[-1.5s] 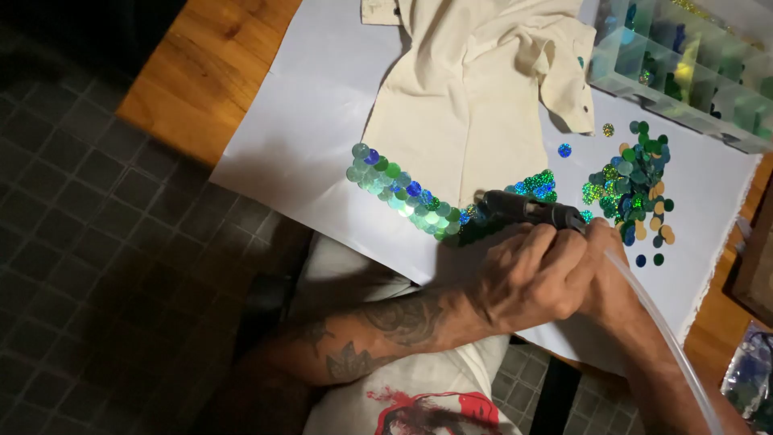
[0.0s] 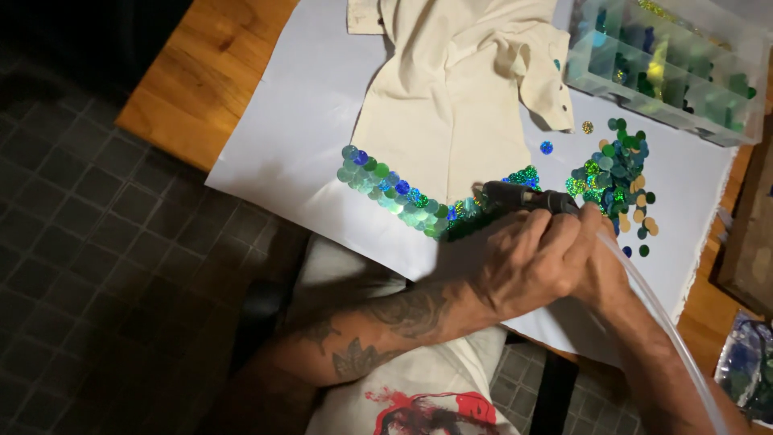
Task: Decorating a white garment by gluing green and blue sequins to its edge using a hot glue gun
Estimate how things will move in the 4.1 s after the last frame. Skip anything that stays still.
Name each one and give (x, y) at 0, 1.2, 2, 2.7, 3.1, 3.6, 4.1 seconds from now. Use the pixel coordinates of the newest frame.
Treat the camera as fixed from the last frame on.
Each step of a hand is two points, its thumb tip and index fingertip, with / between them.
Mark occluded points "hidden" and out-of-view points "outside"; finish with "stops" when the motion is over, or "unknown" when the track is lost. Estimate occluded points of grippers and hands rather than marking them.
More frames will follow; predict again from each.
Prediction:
black hot glue gun: (529, 197) (679, 226) (731, 245) stops
pile of loose sequins: (614, 179) (614, 179) (663, 187) (624, 177) (653, 185) (650, 175) (636, 191)
left hand: (576, 233)/(580, 224) (651, 332)/(707, 330) (626, 232)/(682, 187) (643, 164)/(675, 149) (621, 227)/(661, 148) (644, 163)/(665, 152) (615, 202)/(670, 144)
right hand: (557, 224)/(571, 207) (656, 250)/(693, 226) (714, 299)/outside (629, 184)/(632, 170) (638, 235)/(682, 153) (676, 172)/(677, 172) (636, 237)/(664, 154)

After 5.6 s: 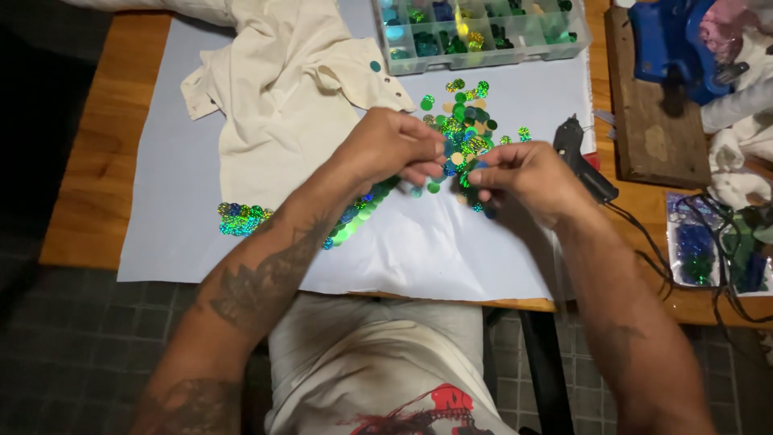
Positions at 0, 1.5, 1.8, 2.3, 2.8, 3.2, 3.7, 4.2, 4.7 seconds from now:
blue-green sequin: (481, 170) (410, 201) (376, 204) (348, 195) (329, 194) (313, 201) (315, 195) (288, 212) (297, 202)
left hand: (438, 150)/(439, 144) (367, 215)/(375, 196) (371, 203)/(371, 194) (336, 200)/(342, 189) (305, 210)/(308, 191) (311, 206)/(306, 193) (300, 212)/(308, 200) (279, 209)/(304, 215) (279, 200)/(290, 199)
right hand: (470, 180)/(472, 174) (414, 204)/(413, 200) (381, 207)/(378, 200) (355, 207)/(358, 194) (332, 191)/(336, 192) (314, 205)/(318, 202) (317, 191)/(319, 191) (294, 212)/(287, 212) (305, 200)/(304, 196)

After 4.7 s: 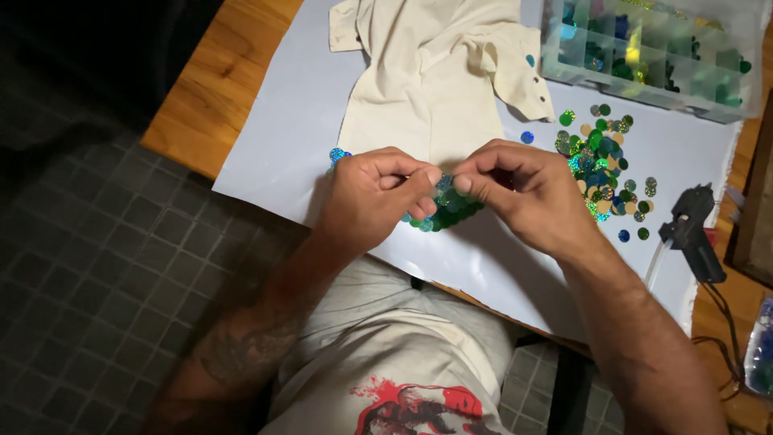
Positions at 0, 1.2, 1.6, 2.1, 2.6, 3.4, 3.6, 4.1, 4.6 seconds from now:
blue-green sequin: (447, 184) (435, 192) (427, 192) (429, 191) (427, 185) (425, 186) (423, 187) (423, 193) (426, 194)
green holographic sequin: hidden hidden hidden hidden hidden hidden hidden (409, 171) (423, 158)
left hand: (432, 175)/(437, 177) (399, 178)/(408, 171) (393, 184)/(400, 178) (394, 183)/(401, 177) (404, 175)/(413, 170) (402, 177)/(409, 171) (401, 178)/(408, 172) (420, 174)/(422, 159) (417, 187)/(429, 156)
right hand: (456, 184)/(458, 180) (436, 186)/(451, 193) (431, 191)/(444, 186) (434, 192)/(445, 188) (451, 207)/(435, 193) (446, 212)/(428, 188) (452, 203)/(427, 188) (450, 211)/(430, 194) (442, 221)/(430, 207)

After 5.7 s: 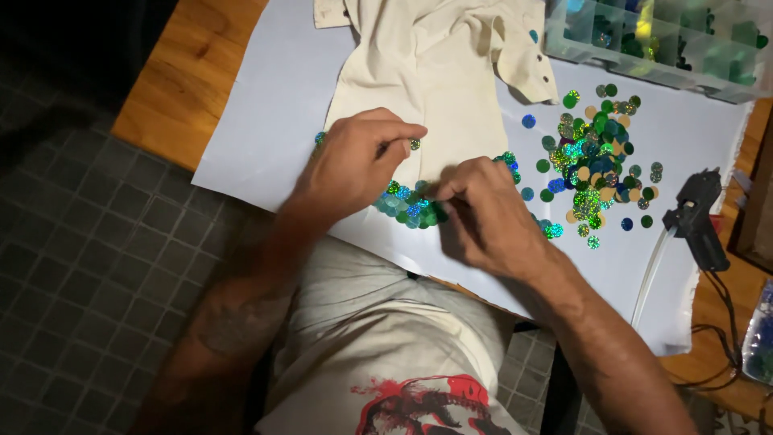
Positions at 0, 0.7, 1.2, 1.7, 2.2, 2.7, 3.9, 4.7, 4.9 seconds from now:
green holographic sequin: (414, 144) (449, 159) (460, 202) (425, 195) (439, 212) (450, 213) (432, 185) (440, 190) (440, 190)
left hand: (401, 141)/(422, 130) (435, 164)/(447, 151) (443, 216)/(457, 210) (423, 187)/(415, 210) (424, 214)/(431, 212) (436, 224)/(443, 221) (403, 214)/(417, 196) (406, 217)/(428, 188) (401, 225)/(423, 191)
right hand: (445, 204)/(439, 199) (463, 171)/(480, 158) (466, 195)/(483, 170) (459, 187)/(489, 166) (488, 211)/(499, 208) (462, 214)/(467, 208) (437, 180)/(444, 187) (446, 162)/(449, 160) (520, 144)/(526, 143)

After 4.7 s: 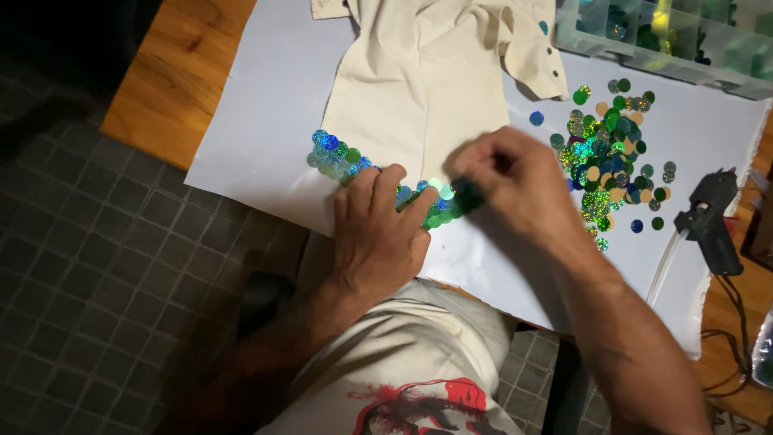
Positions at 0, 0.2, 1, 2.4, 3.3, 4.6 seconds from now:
teal glitter sequin: hidden hidden (528, 208) (496, 267) (476, 228) (460, 225)
left hand: (412, 220)/(435, 191) (406, 228)/(430, 194) (408, 226)/(440, 189) (490, 272)/(496, 264) (466, 225)/(474, 221) (457, 225)/(447, 226)
right hand: (453, 164)/(457, 162) (533, 146)/(539, 144) (528, 215)/(531, 200) (505, 270)/(503, 291) (484, 231)/(490, 221) (467, 230)/(476, 232)

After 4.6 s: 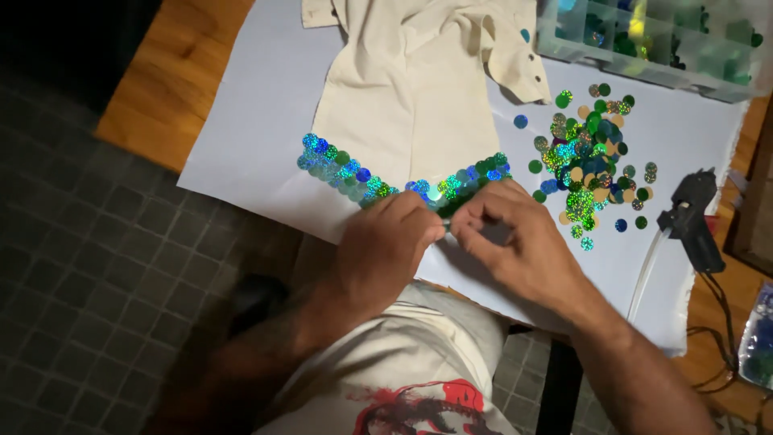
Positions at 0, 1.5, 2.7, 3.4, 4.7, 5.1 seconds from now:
teal glitter sequin: (446, 225) (431, 183) (433, 184) (437, 187) hidden hidden
blue sequin: hidden hidden hidden (552, 188) (477, 210) (475, 202)
left hand: (442, 225)/(433, 226) (400, 205)/(425, 184) (399, 210)/(426, 193) (395, 213)/(433, 198) (466, 208)/(467, 198) (453, 202)/(456, 203)
right hand: (452, 229)/(460, 231) (436, 185)/(442, 192) (451, 211)/(434, 194) (561, 202)/(558, 180) (483, 214)/(485, 193) (486, 205)/(496, 175)

